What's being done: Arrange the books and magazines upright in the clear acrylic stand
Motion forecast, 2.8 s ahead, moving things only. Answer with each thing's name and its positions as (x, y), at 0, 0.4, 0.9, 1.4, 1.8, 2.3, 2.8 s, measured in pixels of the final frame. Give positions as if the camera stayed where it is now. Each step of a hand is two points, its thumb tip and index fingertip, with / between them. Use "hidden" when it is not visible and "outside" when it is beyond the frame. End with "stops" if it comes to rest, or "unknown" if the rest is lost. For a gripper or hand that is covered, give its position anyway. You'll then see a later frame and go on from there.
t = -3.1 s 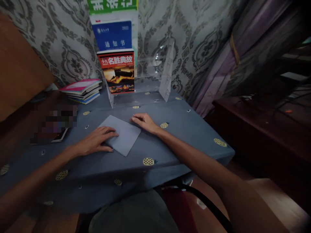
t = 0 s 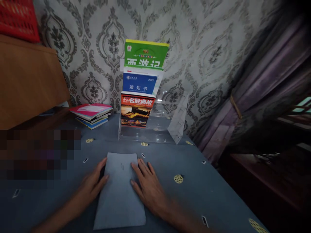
gray notebook: (121, 186) (121, 182) (124, 169) (122, 148) (128, 129) (139, 111) (131, 139)
left hand: (107, 175)/(108, 158) (114, 163)/(119, 164) (113, 153)/(118, 153) (114, 138)/(114, 140) (119, 123)/(120, 125) (124, 111)/(121, 118) (123, 145)/(127, 137)
right hand: (132, 181)/(130, 164) (134, 175)/(138, 155) (134, 161)/(133, 160) (135, 143)/(134, 143) (139, 128)/(138, 127) (150, 115)/(150, 116) (142, 137)/(139, 138)

